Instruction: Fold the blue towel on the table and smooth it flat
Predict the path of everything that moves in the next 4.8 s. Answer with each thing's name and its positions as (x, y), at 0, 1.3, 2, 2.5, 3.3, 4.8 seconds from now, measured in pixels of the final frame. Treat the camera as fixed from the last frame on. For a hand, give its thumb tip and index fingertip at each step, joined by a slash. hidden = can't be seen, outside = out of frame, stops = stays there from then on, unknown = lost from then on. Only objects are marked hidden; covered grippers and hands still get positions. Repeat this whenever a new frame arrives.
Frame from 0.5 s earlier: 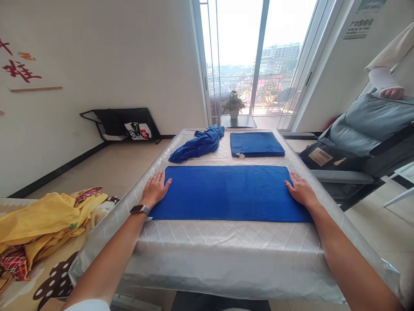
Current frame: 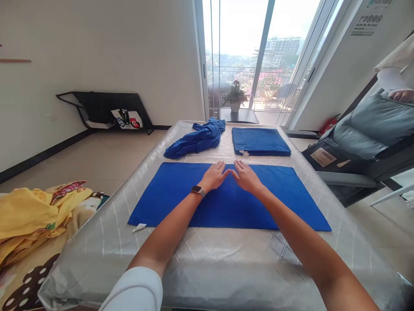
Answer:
left hand: (228, 172)/(226, 163) (172, 166)/(166, 161) (164, 163)/(169, 161) (231, 172)/(229, 166) (175, 168)/(170, 162) (173, 166)/(171, 161)
right hand: (232, 172)/(235, 163) (285, 173)/(290, 168) (287, 172)/(290, 166) (228, 173)/(229, 164) (285, 173)/(289, 167) (284, 172)/(286, 166)

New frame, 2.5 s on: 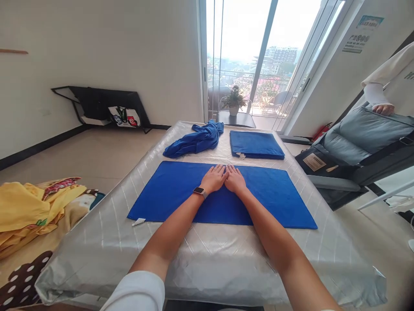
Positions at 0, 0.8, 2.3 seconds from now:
left hand: (227, 171)/(225, 166) (173, 166)/(168, 160) (172, 164)/(169, 159)
right hand: (225, 173)/(226, 165) (277, 175)/(281, 170) (276, 174)/(279, 169)

